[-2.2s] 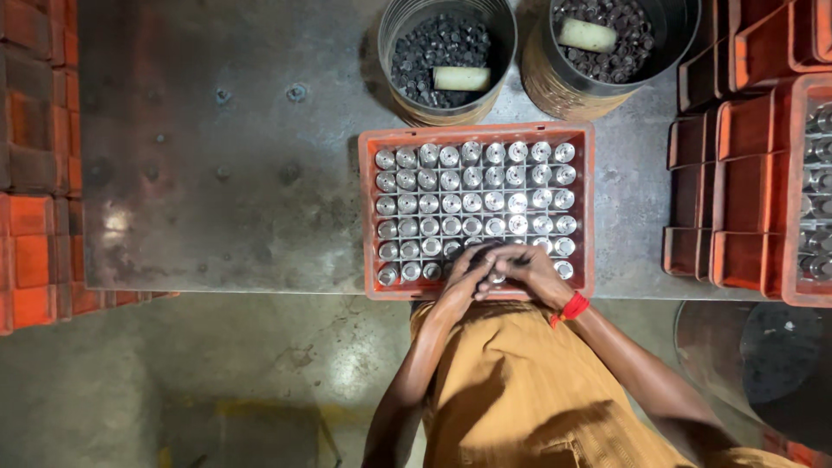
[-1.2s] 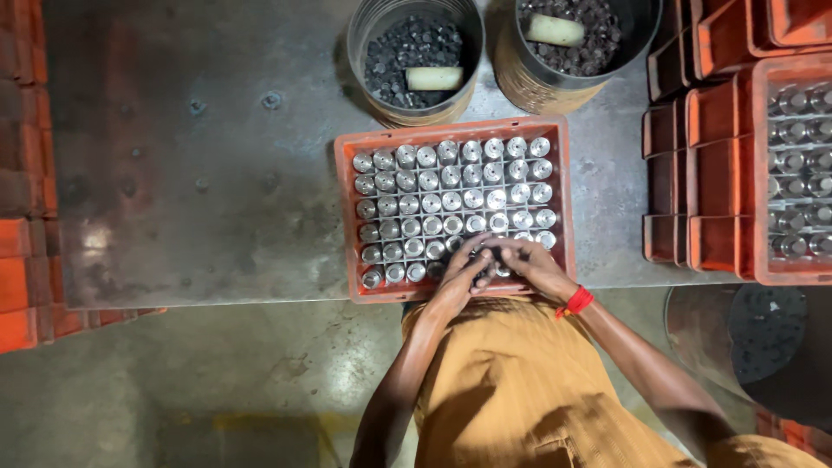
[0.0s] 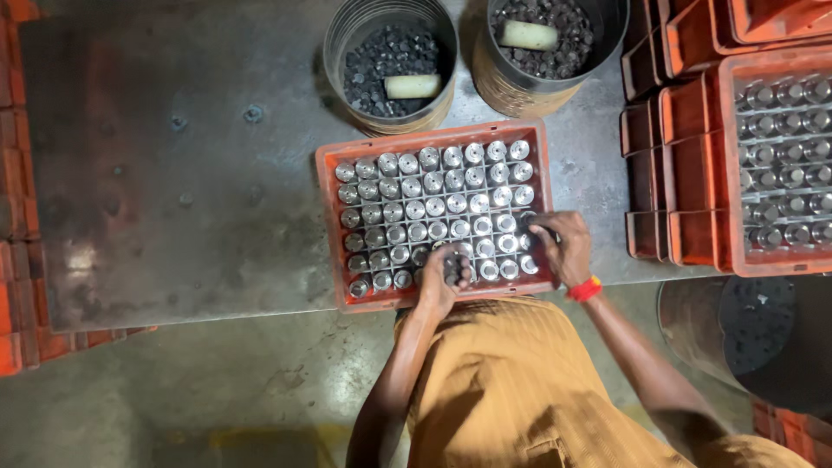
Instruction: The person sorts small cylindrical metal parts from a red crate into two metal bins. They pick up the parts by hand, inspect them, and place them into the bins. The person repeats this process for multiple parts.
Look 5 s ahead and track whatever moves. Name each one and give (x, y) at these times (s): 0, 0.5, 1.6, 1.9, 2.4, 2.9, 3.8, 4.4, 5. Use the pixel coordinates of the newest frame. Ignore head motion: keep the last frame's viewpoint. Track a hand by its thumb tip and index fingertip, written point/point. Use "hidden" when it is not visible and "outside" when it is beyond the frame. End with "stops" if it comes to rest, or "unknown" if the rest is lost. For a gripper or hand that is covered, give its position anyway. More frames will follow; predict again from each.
handful of small dark parts: (452, 269) (444, 266) (385, 271) (394, 269) (401, 270) (410, 269) (424, 260) (434, 257) (432, 254)
left hand: (451, 249)/(465, 251) (438, 245)/(446, 252) (378, 248)/(386, 242) (387, 253)/(393, 249) (392, 248)/(409, 256) (403, 247)/(416, 250) (413, 245)/(422, 245) (431, 241)/(434, 233) (431, 239)/(438, 227)
right hand: (532, 227)/(533, 220) (509, 220)/(506, 213) (393, 216)/(391, 206) (415, 225)/(417, 212) (406, 207)/(405, 199) (431, 209)/(434, 202) (441, 205)/(447, 199) (453, 235)/(452, 226) (452, 219)/(449, 207)

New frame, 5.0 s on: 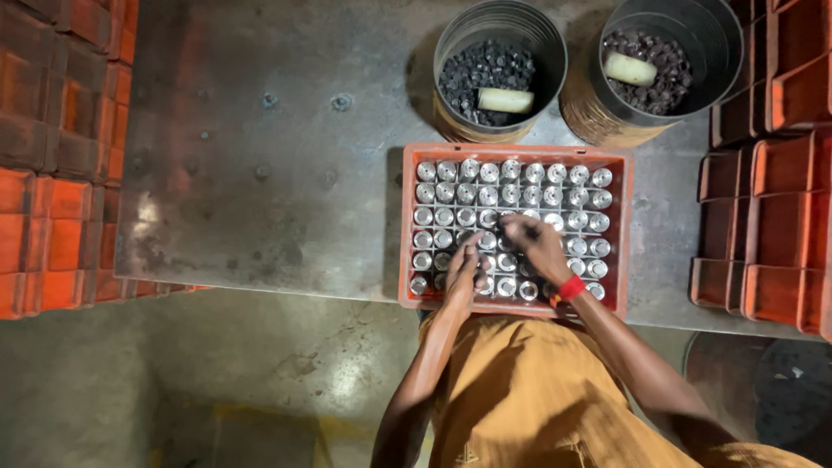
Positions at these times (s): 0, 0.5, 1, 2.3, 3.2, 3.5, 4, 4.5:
handful of small dark parts: (474, 266) (476, 275) hidden (502, 262) (494, 269) (505, 273) (501, 266) (505, 265)
left hand: (476, 251)/(484, 241) (483, 259)/(485, 253) (458, 259)/(461, 254) (485, 246)/(508, 242) (497, 244)/(507, 260) (508, 248)/(522, 261) (504, 247)/(512, 248) (513, 250)/(515, 244)
right hand: (502, 235)/(501, 223) (526, 218)/(533, 215) (639, 72)/(641, 74) (499, 247)/(502, 242) (536, 230)/(534, 221) (525, 256)/(522, 247) (554, 210)/(559, 211) (538, 252)/(537, 242)

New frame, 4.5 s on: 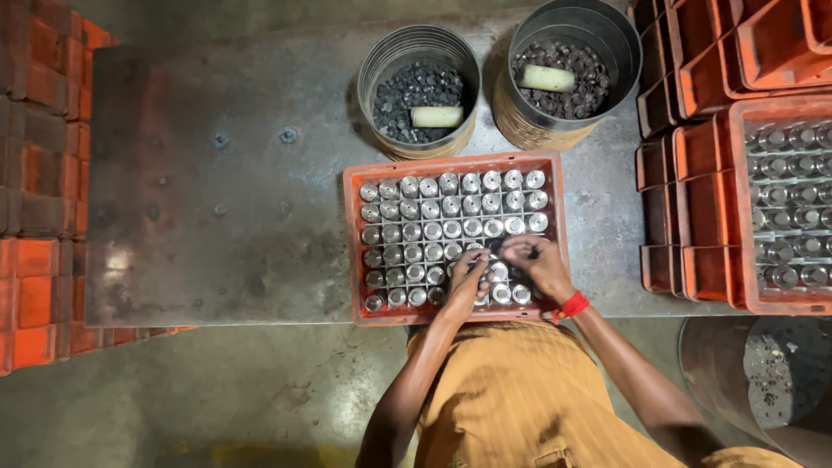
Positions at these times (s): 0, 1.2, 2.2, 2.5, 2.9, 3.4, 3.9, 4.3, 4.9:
handful of small dark parts: (477, 273) (408, 279) (412, 279) (419, 273) (425, 276) (433, 271) (428, 282) (443, 272) (433, 289)
left hand: (482, 257)/(484, 251) (402, 266)/(413, 258) (400, 256)/(409, 256) (412, 255)/(419, 243) (416, 259)/(426, 258) (429, 261)/(430, 250) (420, 260)/(425, 261) (439, 262)/(433, 248) (431, 270)/(437, 266)
right hand: (505, 257)/(504, 247) (407, 209)/(408, 206) (416, 200)/(423, 196) (424, 246)/(415, 238) (439, 207)/(442, 202) (437, 245)/(436, 257) (447, 202)/(455, 198) (451, 259)/(448, 258) (461, 201)/(467, 195)

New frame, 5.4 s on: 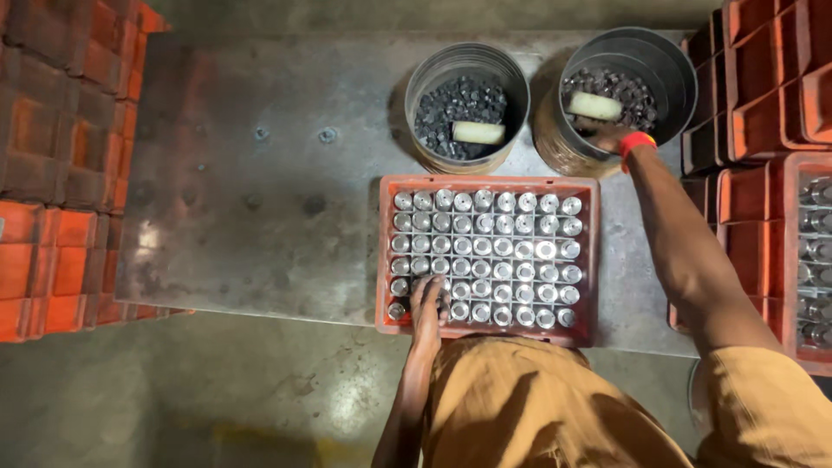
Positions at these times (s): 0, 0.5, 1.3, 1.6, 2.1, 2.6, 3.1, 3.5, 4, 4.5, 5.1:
handful of small dark parts: hidden hidden (630, 101) (492, 270) (473, 282) (475, 281) (473, 277) (437, 286) (431, 295) (445, 287) (464, 289)
left hand: (439, 280)/(442, 278) (438, 280)/(442, 279) (455, 270)/(461, 267) (473, 260)/(493, 256) (476, 261)/(488, 268) (474, 258)/(480, 263) (471, 257)/(481, 260) (427, 267)/(443, 271) (418, 277)/(433, 279) (442, 273)/(450, 267) (462, 261)/(471, 270)
right hand: (564, 126)/(568, 127) (567, 110)/(580, 110) (627, 60)/(610, 81) (492, 244)/(488, 244) (513, 228)/(515, 224) (507, 238)/(505, 223) (535, 234)/(544, 224) (525, 213)/(530, 211) (481, 282)/(481, 260) (487, 254)/(490, 251) (547, 216)/(549, 212)

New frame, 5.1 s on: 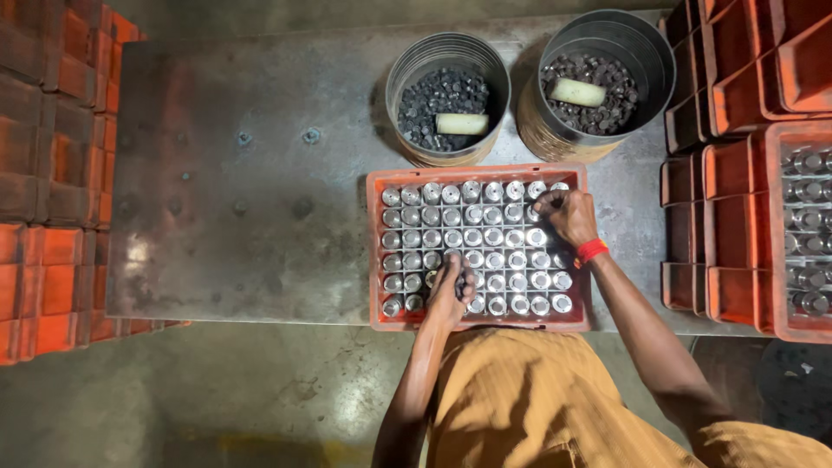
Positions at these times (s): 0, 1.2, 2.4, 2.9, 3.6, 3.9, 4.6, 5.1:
handful of small dark parts: (459, 282) (491, 276) (478, 272) (485, 265) (468, 266) (463, 271) (459, 270) (451, 269)
left hand: (455, 255)/(465, 263) (496, 264)/(501, 254) (481, 253)/(487, 247) (483, 253)/(488, 240) (467, 250)/(477, 240) (456, 255)/(465, 252) (465, 255)/(470, 253) (444, 247)/(457, 249)
right hand: (538, 204)/(539, 200) (508, 266)/(500, 255) (533, 191)/(536, 186) (500, 248)/(491, 242) (513, 198)/(514, 193) (499, 213)/(504, 207) (471, 256)/(465, 246) (487, 179)/(494, 176)

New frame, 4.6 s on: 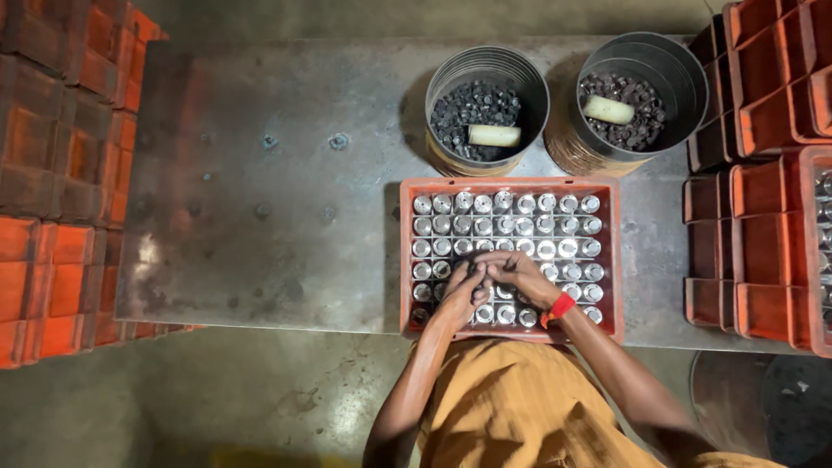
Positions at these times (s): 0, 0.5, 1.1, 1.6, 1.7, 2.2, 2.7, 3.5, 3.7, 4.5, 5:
handful of small dark parts: (473, 281) (464, 280) (460, 279) (462, 277) (462, 275) (457, 272) (445, 281) hidden hidden hidden hidden
left hand: (479, 266)/(484, 264) (458, 258)/(470, 260) (452, 258)/(460, 254) (463, 258)/(464, 252) (465, 257)/(465, 254) (452, 256)/(457, 248) (429, 256)/(443, 251) (419, 272)/(386, 267) (411, 274)/(382, 267) (417, 268)/(396, 270) (426, 268)/(409, 264)
right hand: (488, 267)/(480, 258) (504, 191)/(511, 189) (489, 211)/(492, 204) (474, 244)/(464, 237) (470, 252)/(463, 241) (470, 191)/(475, 188) (461, 230)/(462, 214) (607, 113)/(607, 96) (598, 146)/(590, 128) (470, 218)/(467, 210) (429, 201)/(434, 195)

